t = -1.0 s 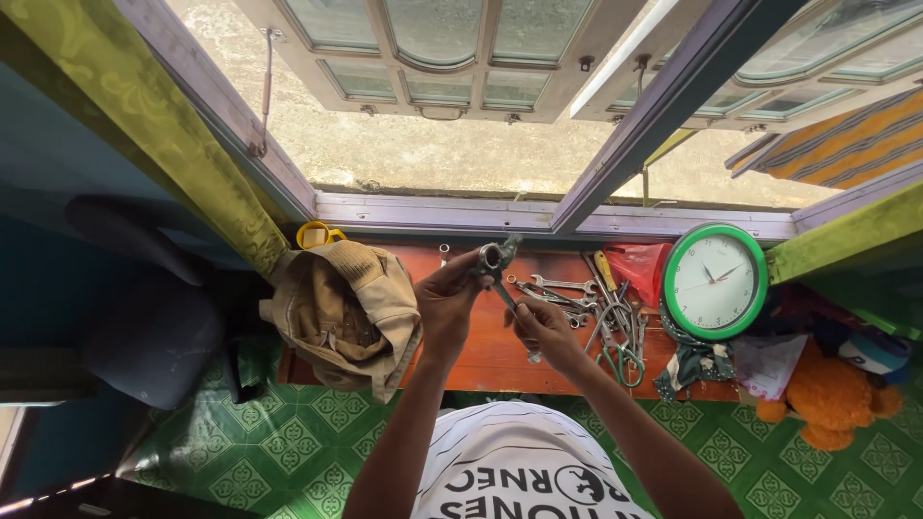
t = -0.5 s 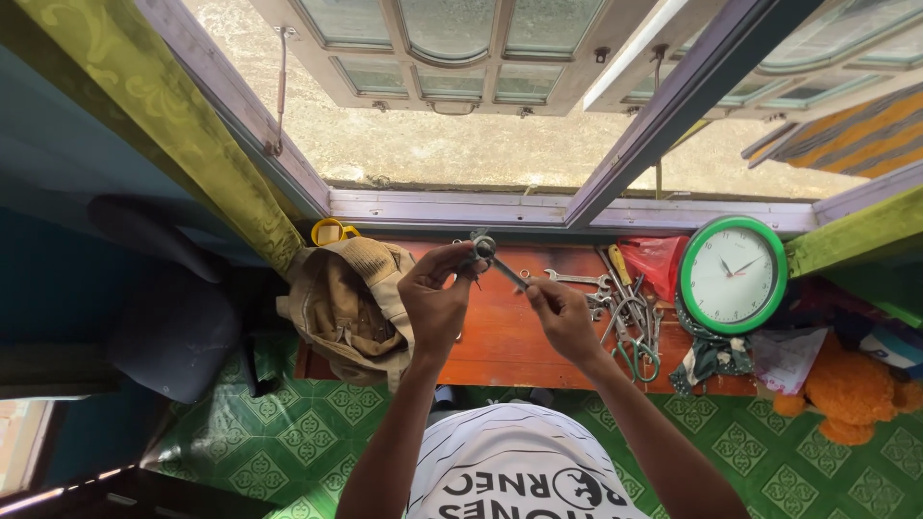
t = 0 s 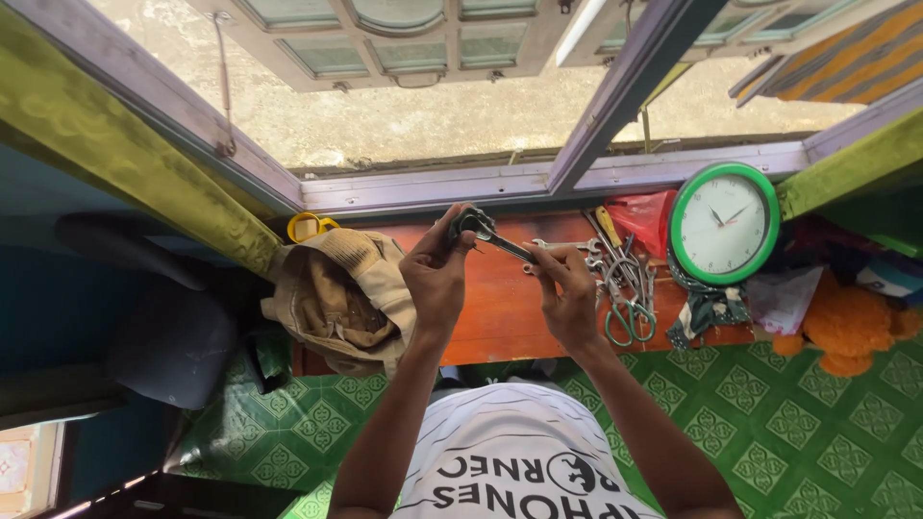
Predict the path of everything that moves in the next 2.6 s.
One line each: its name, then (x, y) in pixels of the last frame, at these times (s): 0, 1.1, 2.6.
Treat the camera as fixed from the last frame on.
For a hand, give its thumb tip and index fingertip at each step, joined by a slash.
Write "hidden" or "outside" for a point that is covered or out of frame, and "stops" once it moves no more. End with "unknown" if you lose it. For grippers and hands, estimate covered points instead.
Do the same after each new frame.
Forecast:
offset ring wrench: (516, 251) (545, 231) (358, 357)
dark metal tubular part: (469, 223) (558, 221) (385, 368)
left hand: (472, 232)/(457, 204) (553, 232)/(538, 217) (367, 388)/(358, 365)
right hand: (534, 264)/(527, 243) (565, 243)/(557, 261) (395, 374)/(378, 362)

